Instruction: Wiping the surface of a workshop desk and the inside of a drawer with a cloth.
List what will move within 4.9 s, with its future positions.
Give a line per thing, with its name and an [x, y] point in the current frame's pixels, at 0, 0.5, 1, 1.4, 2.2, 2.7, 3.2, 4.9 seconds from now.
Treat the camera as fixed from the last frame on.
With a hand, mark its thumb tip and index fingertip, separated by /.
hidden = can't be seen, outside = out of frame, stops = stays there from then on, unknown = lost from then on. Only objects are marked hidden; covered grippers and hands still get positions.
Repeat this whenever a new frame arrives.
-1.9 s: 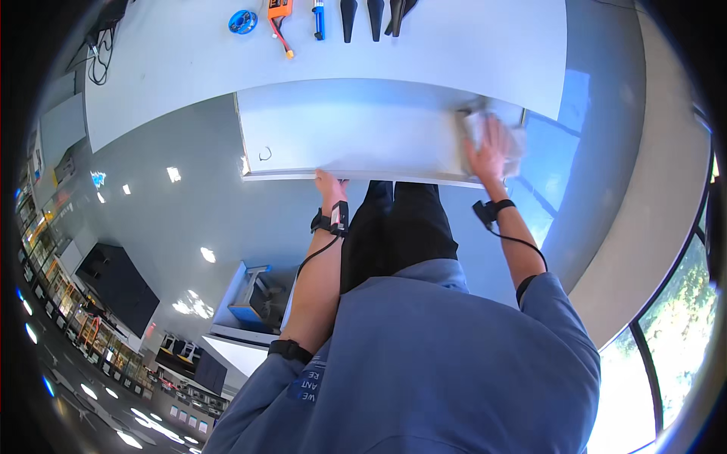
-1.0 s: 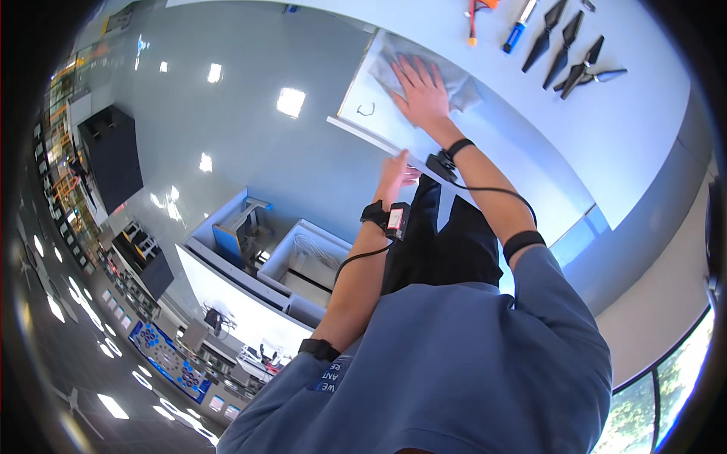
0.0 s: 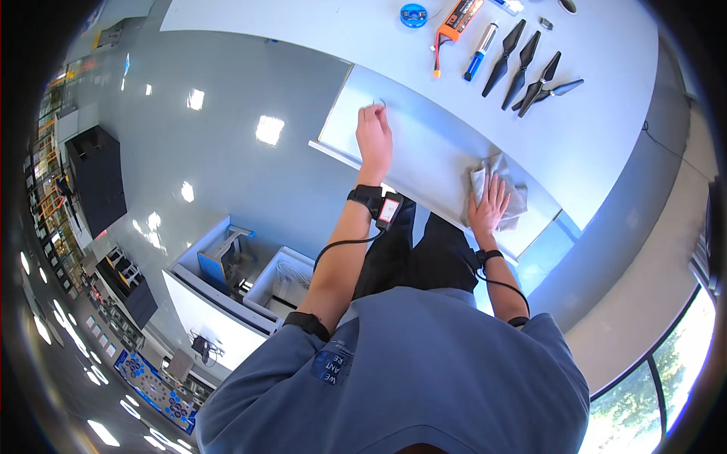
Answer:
gray cleaning cloth: [496, 191] [497, 183] [378, 89] [393, 142] [357, 134] [467, 208] [369, 156] [496, 204]
small curved wire: [379, 104] [411, 47] stops
left hand: [384, 110]/[382, 108] [370, 96]/[355, 80] [365, 161]/[358, 155] [335, 167]/[359, 157] [354, 172]/[370, 159] [363, 173]/[386, 170] [364, 181]/[386, 174] [339, 164]/[344, 167]
right hand: [473, 195]/[489, 175] [470, 181]/[489, 163] [359, 100]/[367, 75] [388, 179]/[370, 155] [348, 165]/[334, 145] [459, 235]/[448, 208] [348, 180]/[339, 155] [476, 207]/[492, 187]

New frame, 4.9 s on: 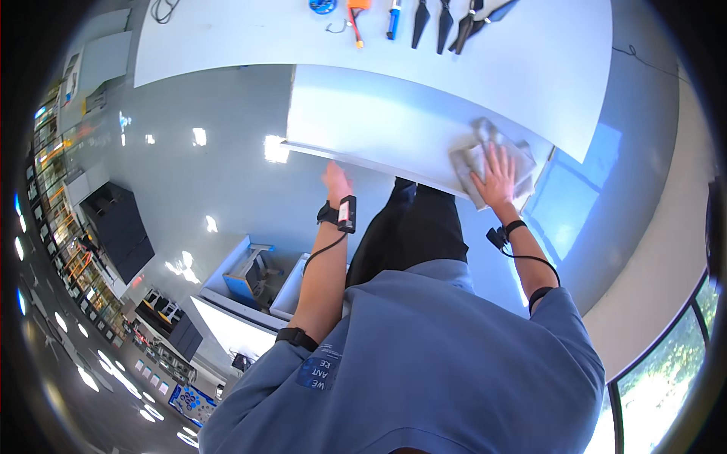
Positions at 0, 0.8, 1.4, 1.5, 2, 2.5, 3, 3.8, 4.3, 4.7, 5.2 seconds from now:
gray cleaning cloth: [493, 162] hidden hidden hidden [421, 145] [397, 141] [510, 182] [437, 169] [476, 187] [396, 152] [494, 174]
white desk drawer: [409, 128] [409, 128] [409, 128] [409, 128] [409, 128] [409, 128] [409, 128] [409, 128] [409, 128] [409, 128] [420, 118]
small curved wire: [336, 28] [338, 38] [338, 63] [338, 67] [339, 87] [339, 87] [339, 87] [339, 87] [339, 87] [339, 87] hidden
left hand: [329, 157]/[337, 161] [328, 42]/[328, 38] [325, 62]/[326, 57] [329, 74]/[330, 69] [328, 107]/[308, 99] [351, 154]/[357, 154] [347, 152]/[350, 157] [336, 156]/[364, 151] [336, 156]/[364, 153] [334, 155]/[362, 149] [354, 124]/[376, 124]

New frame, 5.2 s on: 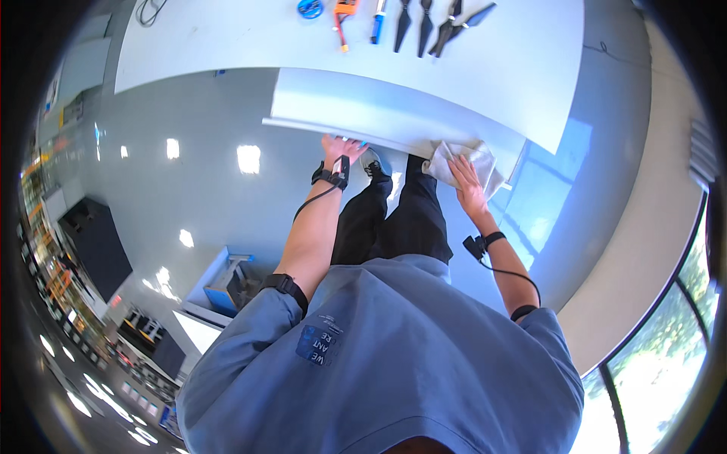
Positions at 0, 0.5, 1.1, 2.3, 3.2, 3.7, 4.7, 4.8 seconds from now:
gray cleaning cloth: [468, 168] [465, 172] [441, 123] [319, 88] [434, 104] [328, 84] [259, 26] [261, 12]
white desk drawer: [394, 118] [401, 104] [393, 94] [434, 107] stops
left hand: [330, 128]/[350, 127] [324, 112]/[343, 105] [278, 94]/[282, 89] [289, 95]/[299, 85] [276, 73]/[284, 65] [235, 80]/[247, 75] [202, 122]/[206, 119] [193, 104]/[193, 99]
right hand: [460, 184]/[451, 161] [481, 176]/[473, 168] [457, 119]/[451, 119] [326, 84]/[323, 78] [437, 100]/[439, 91] [340, 83]/[336, 73] [243, 41]/[254, 14] [245, 28]/outside

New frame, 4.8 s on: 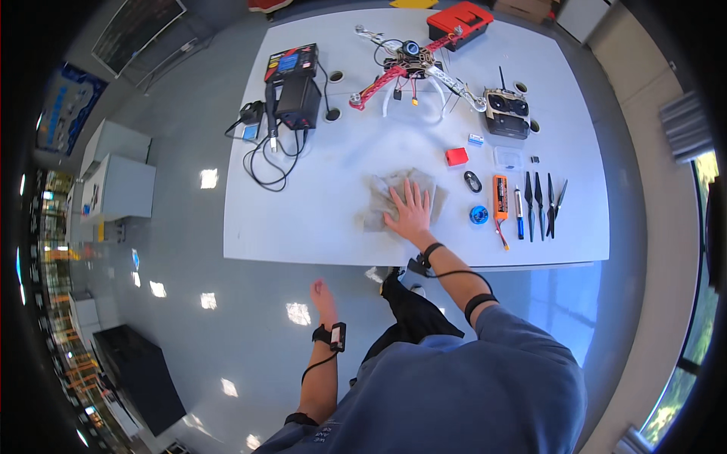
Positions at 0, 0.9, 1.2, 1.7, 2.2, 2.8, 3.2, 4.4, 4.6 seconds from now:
gray cleaning cloth: [403, 201] [404, 223] [407, 156] [415, 250] [438, 244] [451, 219] [411, 183] [415, 172] [420, 181]
small red box: [457, 157] [457, 157] [457, 157] [457, 157] [455, 159] [430, 169] hidden [397, 174] [397, 176]
left hand: [325, 285]/[322, 279] [325, 225]/[318, 206] [325, 222]/[317, 202] [404, 184]/[396, 160] [443, 174]/[444, 146] [430, 180]/[431, 152] [403, 194]/[400, 165] [390, 172]/[395, 180] [390, 171]/[394, 177]
right hand: [387, 215]/[394, 185] [393, 241]/[392, 213] [397, 167]/[400, 143] [401, 260]/[403, 246] [442, 242]/[461, 242] [454, 214]/[474, 214] [416, 187]/[428, 181] [417, 170]/[426, 166] [423, 172]/[434, 172]

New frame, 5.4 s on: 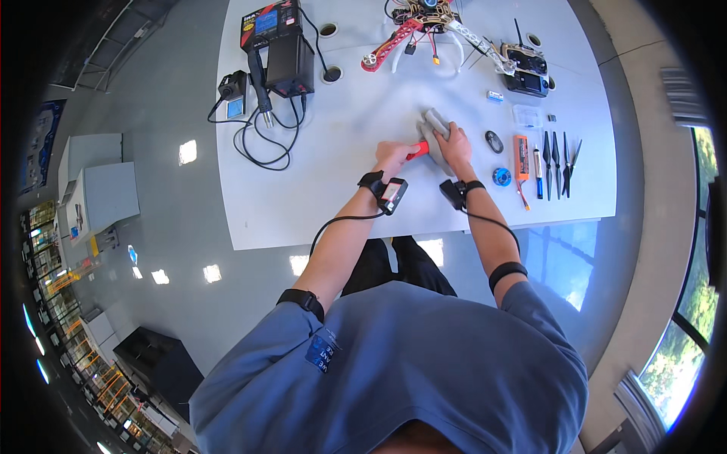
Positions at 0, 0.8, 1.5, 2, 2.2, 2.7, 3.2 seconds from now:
gray cleaning cloth: [435, 138] [450, 158] [428, 162] [431, 165] [417, 162] [433, 179] [437, 172]
small red box: [418, 150] [418, 162] [410, 153] [411, 165] [400, 161] [410, 173] [413, 169]
left hand: [418, 147]/[413, 153] [411, 169]/[414, 143] [417, 160]/[409, 132] [413, 168]/[412, 144] [406, 169]/[406, 145] [399, 179]/[405, 163] [403, 176]/[402, 162]
right hand: [436, 132]/[448, 129] [452, 143]/[464, 148] [433, 146]/[445, 151] [432, 153]/[445, 156] [419, 151]/[430, 155] [439, 168]/[449, 174] [442, 167]/[453, 163]

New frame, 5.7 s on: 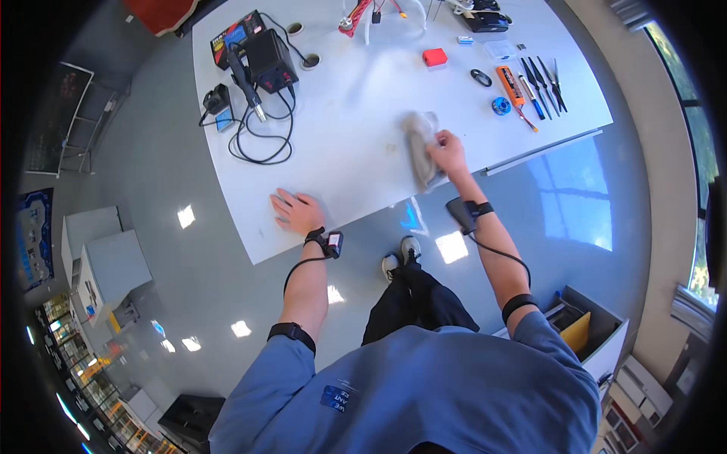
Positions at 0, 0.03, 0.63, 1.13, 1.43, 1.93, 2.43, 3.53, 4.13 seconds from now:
gray cleaning cloth: [423, 149] [417, 149] [436, 141] [399, 158] [397, 160] [363, 177] [323, 199] [286, 200] [289, 200]
left hand: [299, 195]/[279, 191] [299, 196]/[279, 191] [297, 193]/[277, 188] [292, 186]/[272, 182] [276, 184]/[255, 180] [278, 203]/[262, 189] [283, 203]/[272, 190] [244, 210]/[244, 193] [246, 209]/[237, 197]
right hand: [432, 150]/[433, 139] [434, 146]/[434, 136] [442, 149]/[450, 131] [392, 179]/[397, 157] [399, 185]/[405, 159] [356, 192]/[368, 182] [325, 202]/[331, 195] [283, 207]/[286, 201] [301, 198]/[298, 193]

